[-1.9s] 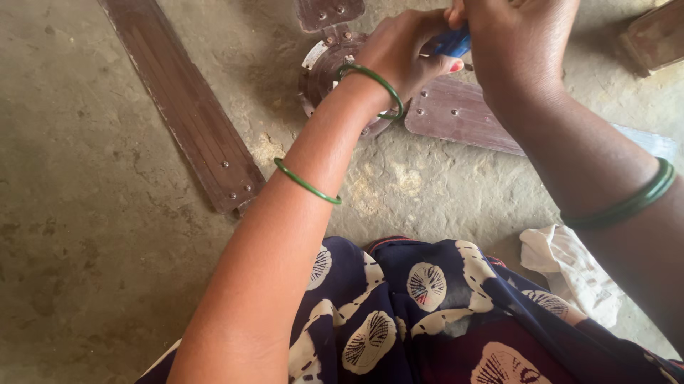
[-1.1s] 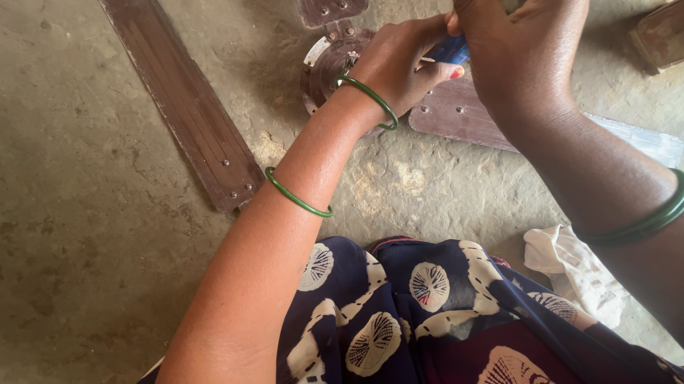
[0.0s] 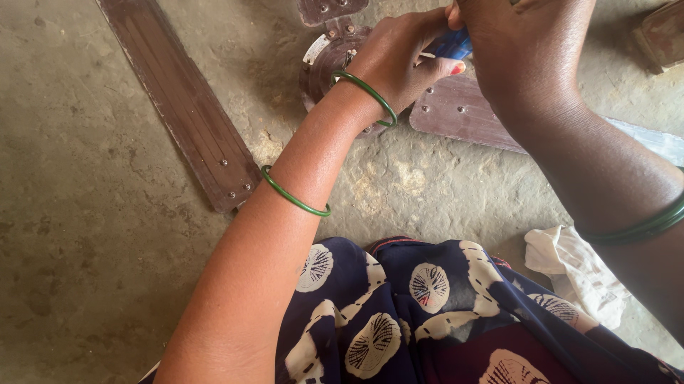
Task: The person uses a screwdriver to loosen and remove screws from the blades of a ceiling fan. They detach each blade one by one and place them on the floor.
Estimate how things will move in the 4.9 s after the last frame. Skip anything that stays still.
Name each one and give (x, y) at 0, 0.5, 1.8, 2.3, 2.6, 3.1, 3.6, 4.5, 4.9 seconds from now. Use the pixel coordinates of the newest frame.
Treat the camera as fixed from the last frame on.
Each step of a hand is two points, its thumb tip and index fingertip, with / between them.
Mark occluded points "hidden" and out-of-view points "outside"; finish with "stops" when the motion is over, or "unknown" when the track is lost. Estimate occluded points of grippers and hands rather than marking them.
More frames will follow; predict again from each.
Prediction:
blue-handled screwdriver: (451, 45) (453, 42) (453, 43) (450, 53) (453, 57) (446, 55) (450, 56) (448, 68) (454, 60)
left hand: (459, 65)/(460, 25) (458, 62)/(467, 18) (458, 65)/(464, 20) (466, 72)/(463, 22) (471, 72)/(461, 32) (463, 70)/(457, 30) (458, 69)/(458, 32) (461, 78)/(443, 43) (457, 80)/(450, 48)
right hand: outside/(464, 4) outside/(464, 9) outside/(463, 11) outside/(461, 6) outside/(463, 7) outside outside (440, 13)/(439, 6) outside

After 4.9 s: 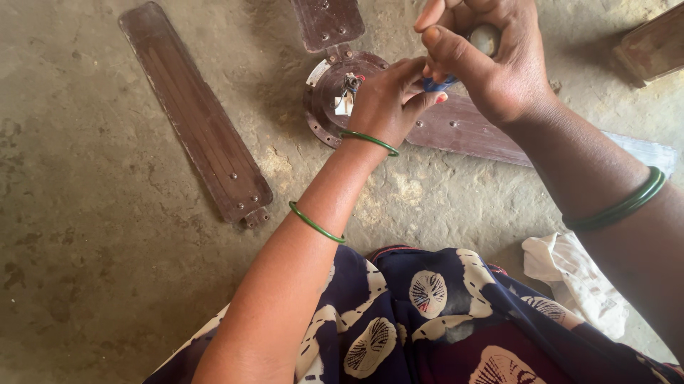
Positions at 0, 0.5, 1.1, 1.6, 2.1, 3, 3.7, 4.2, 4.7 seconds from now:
blue-handled screwdriver: (437, 82) (435, 82) (430, 82) (429, 82) (431, 82) (435, 67) (426, 54) (431, 59) (434, 59)
left hand: (443, 99)/(436, 70) (452, 95)/(449, 61) (442, 96)/(439, 67) (448, 91)/(430, 55) (448, 92)/(431, 53) (443, 89)/(428, 56) (437, 80)/(415, 53) (439, 86)/(425, 46) (438, 90)/(438, 57)
right hand: (428, 35)/(428, 28) (431, 33)/(428, 25) (427, 33)/(427, 36) (425, 34)/(424, 35) (433, 42)/(428, 35) (418, 38)/(461, 7) (413, 62)/(439, 19) (422, 68)/(433, 33) (432, 67)/(439, 41)

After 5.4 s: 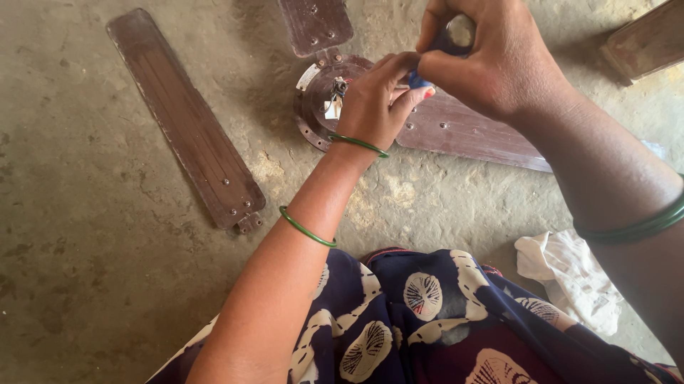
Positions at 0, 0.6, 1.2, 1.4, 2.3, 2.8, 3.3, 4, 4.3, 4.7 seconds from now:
blue-handled screwdriver: (422, 75) (426, 58) (428, 62) (425, 64) (421, 63) (419, 67) (425, 69) stops
left hand: (428, 89)/(426, 59) (431, 93)/(427, 56) (423, 94)/(418, 61) (426, 88)/(411, 66) (415, 93)/(411, 55) (423, 89)/(408, 66) (425, 97)/(414, 61) (425, 97)/(414, 67) (424, 101)/(419, 68) (417, 97)/(421, 71)
right hand: (424, 60)/(432, 50) (417, 69)/(430, 40) (419, 75)/(425, 44) (411, 80)/(432, 36) (411, 76)/(423, 46) (410, 73)/(420, 42) (405, 83)/(427, 52) (410, 73)/(430, 54) (407, 79)/(428, 61) (406, 83)/(424, 55)

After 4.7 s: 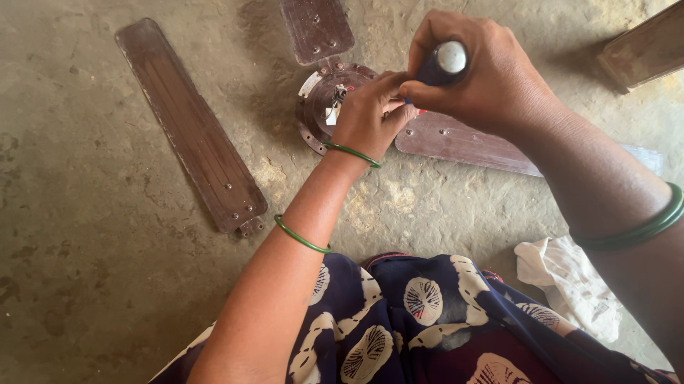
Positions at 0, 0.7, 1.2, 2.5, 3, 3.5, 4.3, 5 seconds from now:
blue-handled screwdriver: (425, 77) (422, 65) (424, 63) (420, 83) (419, 80) (413, 80) (410, 78) (407, 82)
left hand: (416, 104)/(421, 79) (417, 91)/(419, 57) (424, 95)/(412, 60) (433, 101)/(419, 61) (426, 104)/(407, 76) (415, 103)/(409, 66) (410, 104)/(413, 68) (412, 102)/(408, 77)
right hand: (405, 90)/(423, 64) (420, 67)/(432, 25) (409, 76)/(429, 49) (412, 71)/(427, 50) (400, 89)/(415, 40) (400, 94)/(415, 43) (405, 92)/(413, 49) (401, 97)/(404, 62)

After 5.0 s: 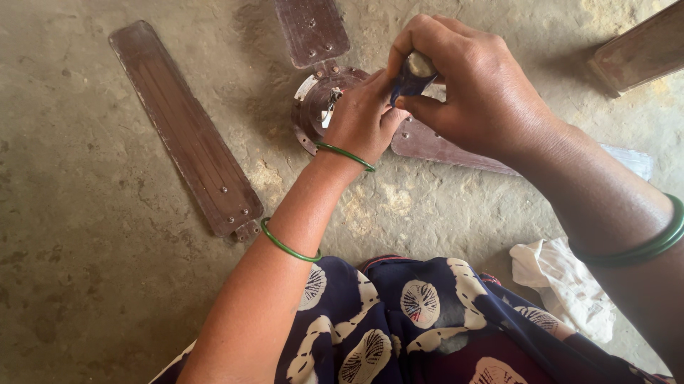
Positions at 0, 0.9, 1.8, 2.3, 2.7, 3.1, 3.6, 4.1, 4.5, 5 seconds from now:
blue-handled screwdriver: (405, 86) (401, 85) (405, 87) (396, 87) (404, 90) (405, 96) (406, 84) (410, 76) (386, 76) (357, 59)
small dark screw: hidden hidden hidden hidden hidden hidden hidden hidden (411, 122) (449, 109)
left hand: (410, 105)/(407, 80) (399, 107)/(405, 76) (402, 108)/(395, 78) (401, 110)/(395, 62) (405, 103)/(407, 84) (409, 105)/(407, 82) (414, 107)/(406, 62) (404, 107)/(399, 67) (401, 94)/(396, 67) (384, 76)/(377, 54)
right hand: (400, 102)/(403, 68) (399, 98)/(402, 63) (396, 102)/(406, 58) (389, 106)/(397, 64) (407, 95)/(405, 76) (407, 107)/(405, 83) (394, 96)/(409, 69) (384, 95)/(410, 55) (468, 39)/(459, 45) (453, 118)/(448, 93)

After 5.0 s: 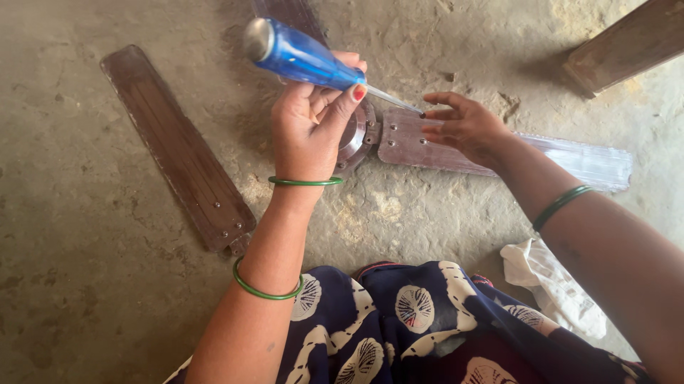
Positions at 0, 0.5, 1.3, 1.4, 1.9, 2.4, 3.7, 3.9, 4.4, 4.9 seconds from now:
blue-handled screwdriver: (333, 73) (336, 77) (335, 92) (333, 92) (362, 89) (372, 78) (372, 68) stops
left hand: (359, 87)/(352, 67) (360, 90)/(350, 67) (356, 101)/(345, 80) (355, 101)/(344, 81) (370, 105)/(369, 80) (373, 97)/(368, 66) (377, 88)/(368, 63) (378, 87)/(369, 62) (378, 87)/(369, 64) (380, 86)/(368, 68)
right hand: (435, 124)/(429, 101) (431, 118)/(426, 112) (465, 99)/(464, 99) (466, 100)/(467, 97) (423, 67)/(418, 54) (375, 95)/(367, 46) (368, 87)/(356, 33) stops

